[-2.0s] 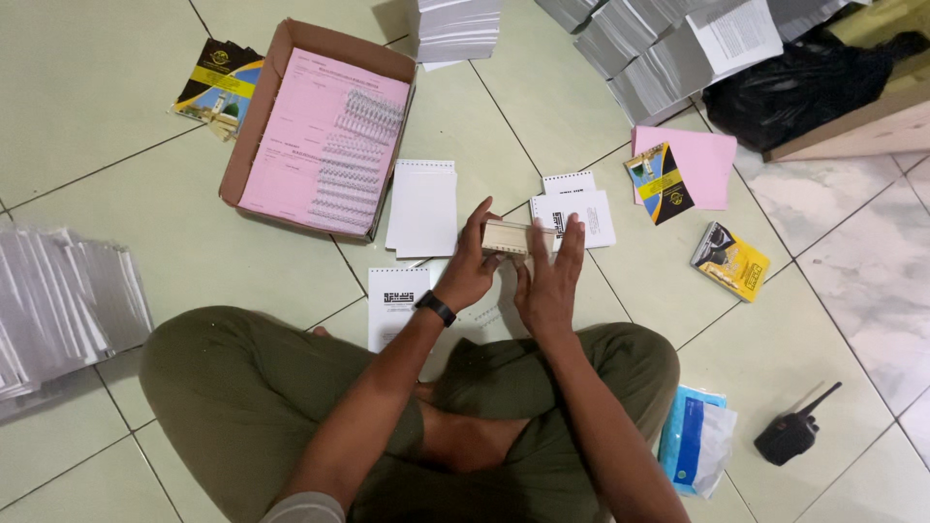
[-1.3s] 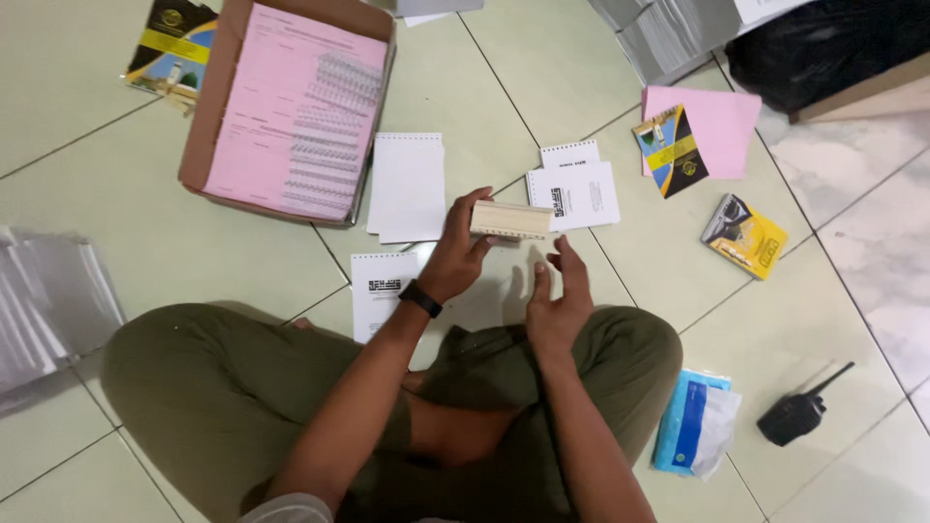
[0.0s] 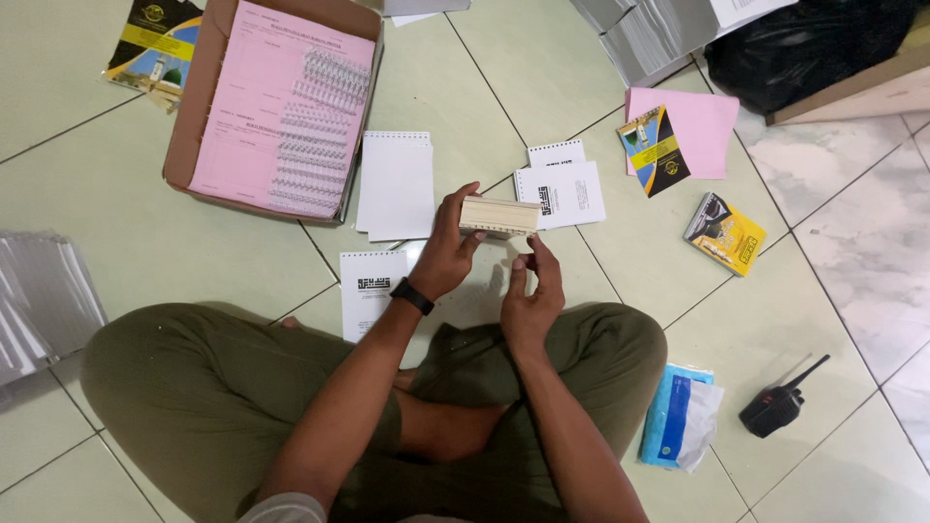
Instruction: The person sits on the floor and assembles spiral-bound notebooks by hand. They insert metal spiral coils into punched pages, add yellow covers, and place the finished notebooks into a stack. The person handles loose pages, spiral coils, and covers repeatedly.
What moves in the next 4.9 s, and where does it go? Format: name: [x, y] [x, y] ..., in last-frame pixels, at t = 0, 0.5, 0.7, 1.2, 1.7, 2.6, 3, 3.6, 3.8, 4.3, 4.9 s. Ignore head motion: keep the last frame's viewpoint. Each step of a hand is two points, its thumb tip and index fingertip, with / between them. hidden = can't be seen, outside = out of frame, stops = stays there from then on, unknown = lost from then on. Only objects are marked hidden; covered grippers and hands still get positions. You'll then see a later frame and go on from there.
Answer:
left hand: [480, 230]/[476, 183] [481, 230]/[476, 182] [481, 229]/[476, 181] [480, 230]/[476, 182] [480, 230]/[475, 182] [474, 244]/[475, 178] [479, 229]/[475, 179] [485, 225]/[482, 190] [486, 224]/[485, 180] [474, 189]/[489, 190] [470, 188]/[488, 189]
right hand: [525, 262]/[537, 237] [525, 261]/[536, 238] [523, 259]/[538, 240] [523, 261]/[538, 236] [521, 261]/[536, 240] [509, 243]/[514, 240] [508, 244]/[514, 241] [508, 252]/[509, 248] [510, 253]/[510, 242] [516, 255]/[508, 244] [537, 252]/[531, 242]

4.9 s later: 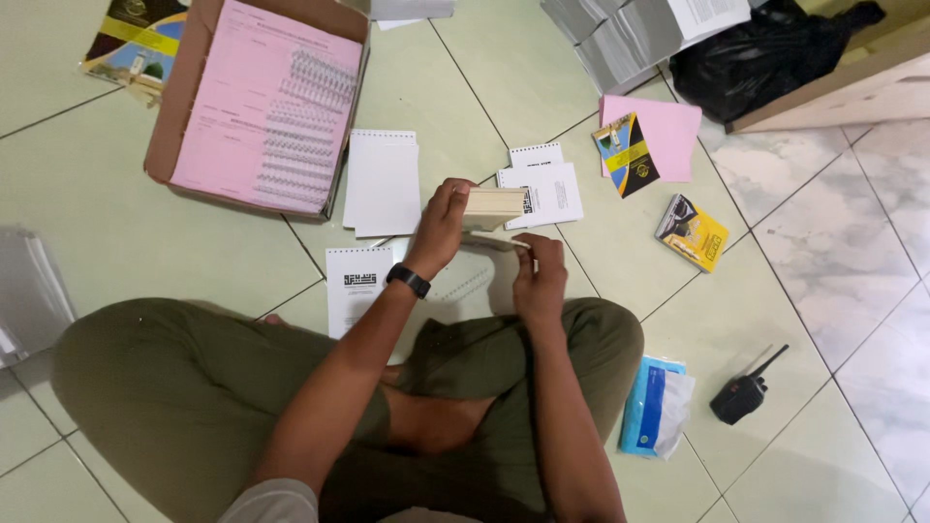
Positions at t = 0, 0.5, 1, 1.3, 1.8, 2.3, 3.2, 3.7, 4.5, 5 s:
thick stack of yellow covers: [493, 205] [490, 205] [481, 199] [486, 200] [489, 201] [481, 206] [459, 208] stops
thin bunch of yellow covers: [493, 241] [639, 195] [676, 126] [646, 127] stops
block of white punched pages: [357, 288] [357, 288] [357, 288] [357, 288] [357, 288] [357, 288] [358, 293] [357, 293] [393, 275] [392, 283]
left hand: [460, 182]/[476, 184] [459, 180]/[474, 182] [456, 173]/[469, 176] [457, 175]/[471, 182] [458, 191]/[468, 185] [474, 219]/[459, 186] [331, 274]/[311, 265] [339, 293]/[316, 279] [372, 286]/[362, 259] [383, 293]/[368, 269]
right hand: [523, 245]/[518, 236] [662, 222]/[668, 219] [681, 150]/[679, 162] [612, 158]/[629, 148] [492, 225]/[506, 197] [496, 226]/[507, 197] [470, 219]/[496, 211] [370, 306]/[394, 282] [409, 292]/[408, 274] [398, 300]/[406, 287]

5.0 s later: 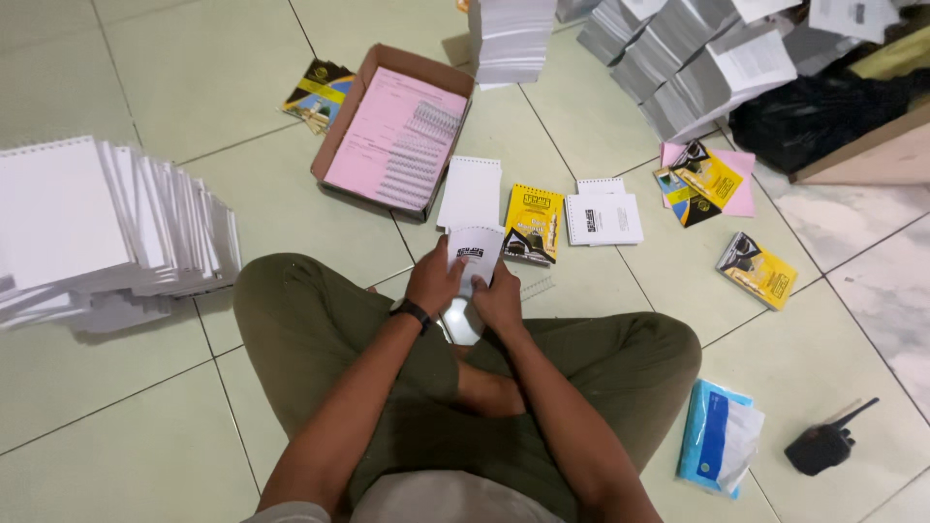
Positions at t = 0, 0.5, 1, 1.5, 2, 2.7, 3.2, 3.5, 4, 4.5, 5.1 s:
block of white punched pages: [472, 259] [450, 202] [463, 231] [438, 234] [374, 190] [396, 194] [403, 195] [428, 203] [472, 241] [466, 259] [462, 256]
single yellow front cover: hidden [531, 212] [524, 219] [458, 211] [391, 181] [419, 191] [406, 184] [447, 196] [436, 226] hidden hidden
white-backed cover sheet: hidden hidden [467, 171] [467, 171] [466, 183] [490, 156] [453, 205] [494, 198] [473, 240] hidden hidden
left hand: [465, 259]/[456, 244] [448, 197]/[442, 178] [465, 218]/[465, 209] [433, 170]/[444, 183] [383, 172]/[366, 166] [409, 182]/[394, 175] [418, 176]/[410, 167] [418, 181]/[423, 176] [449, 238]/[435, 212] [446, 260]/[432, 237] [450, 258]/[429, 238]
right hand: [475, 274]/[482, 267] [517, 262]/[527, 216] [527, 252]/[521, 247] [470, 248]/[459, 238] [464, 232]/[461, 200] [503, 176]/[499, 167] [454, 196]/[493, 183] [497, 199]/[502, 202] [470, 245]/[484, 224] [472, 271]/[477, 258] [473, 267]/[475, 259]

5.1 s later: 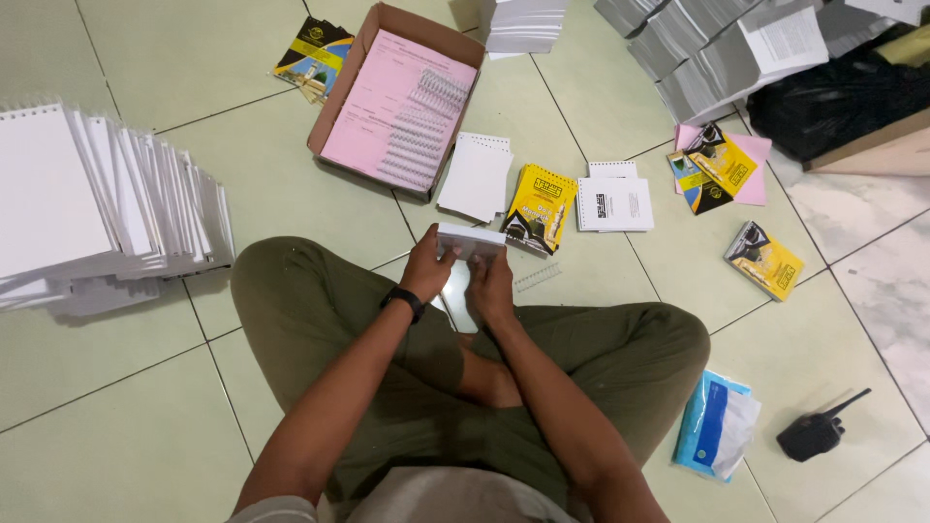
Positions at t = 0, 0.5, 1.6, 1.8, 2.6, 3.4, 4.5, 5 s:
block of white punched pages: [469, 243] [478, 247] [490, 280] [490, 290] stops
metal spiral coil: [536, 278] [536, 278] [519, 237] [515, 242] [528, 258] [535, 266] [535, 254] [532, 252]
left hand: [459, 246]/[436, 223] [472, 239]/[465, 229] [498, 268]/[487, 244] [500, 275]/[497, 265] [509, 283]/[505, 259] [513, 281]/[511, 263] [501, 286]/[509, 267] [500, 279]/[503, 266]
right hand: [481, 255]/[484, 247] [483, 261]/[490, 255] [539, 248]/[536, 232] [515, 249]/[517, 231] [512, 266]/[521, 256] [519, 266]/[523, 256] [524, 251]/[520, 252] [518, 253]/[526, 252]

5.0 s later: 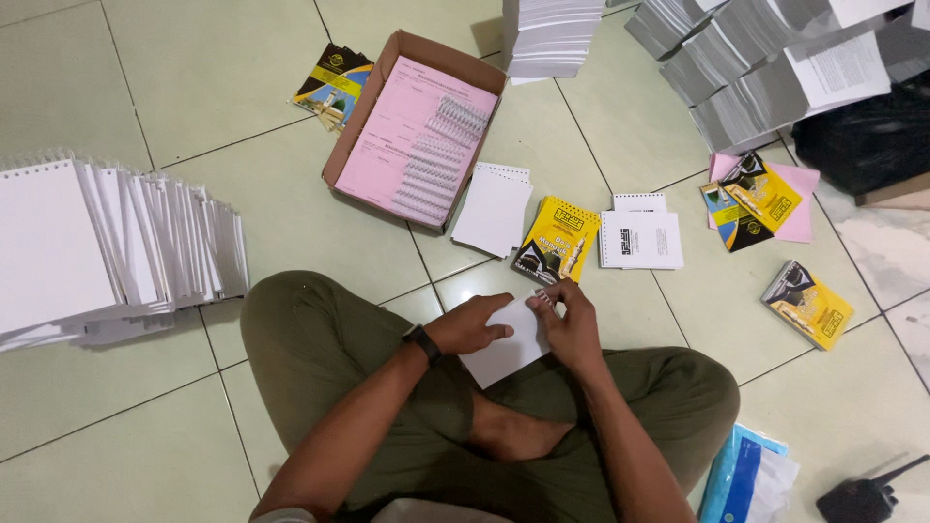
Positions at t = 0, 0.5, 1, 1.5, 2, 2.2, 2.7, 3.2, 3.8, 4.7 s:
right hand: [534, 299]/[542, 298] [539, 302]/[541, 307] [535, 307]/[542, 308] [543, 307]/[546, 314] [544, 307]/[547, 313] [548, 309]/[551, 317] [546, 309]/[549, 312] [548, 307]/[547, 313] [542, 307]/[547, 304] [544, 318]/[554, 312]

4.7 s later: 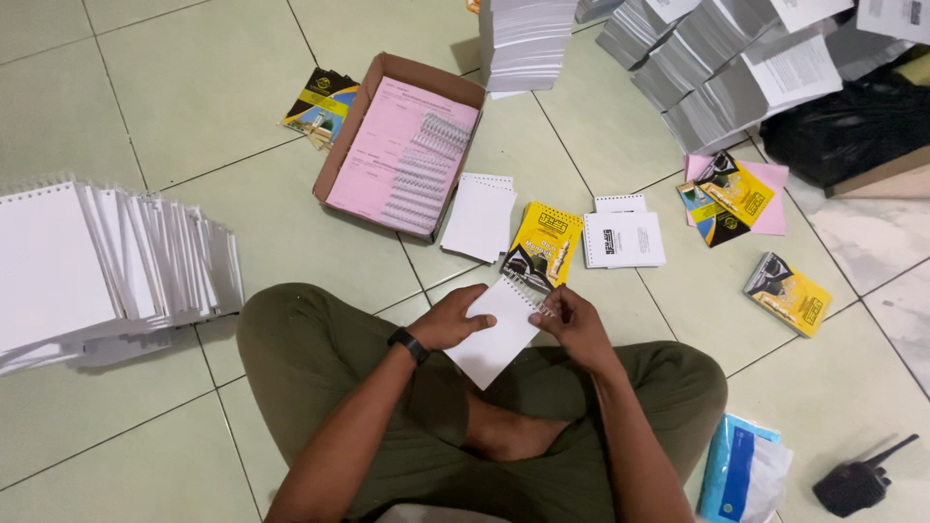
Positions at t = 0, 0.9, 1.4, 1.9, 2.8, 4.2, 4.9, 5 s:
block of white punched pages: [493, 333] [498, 345] [501, 346] [502, 342] [500, 338] [497, 330] [349, 335] [319, 346]
metal spiral coil: [525, 292] [529, 302] [534, 307] [536, 307] [535, 305] [529, 291] [394, 389] [368, 399]
left hand: [500, 317]/[498, 305] [506, 331]/[504, 304] [507, 334]/[512, 316] [504, 332]/[510, 314] [507, 327]/[509, 303] [502, 319]/[498, 300] [313, 361]/[352, 352] [278, 374]/[320, 366]
right hand: [534, 317]/[543, 311] [526, 312]/[527, 292] [528, 306]/[527, 302] [523, 315]/[529, 312] [532, 326]/[534, 322] [534, 317]/[547, 315] [391, 338]/[397, 321] [370, 342]/[375, 330]

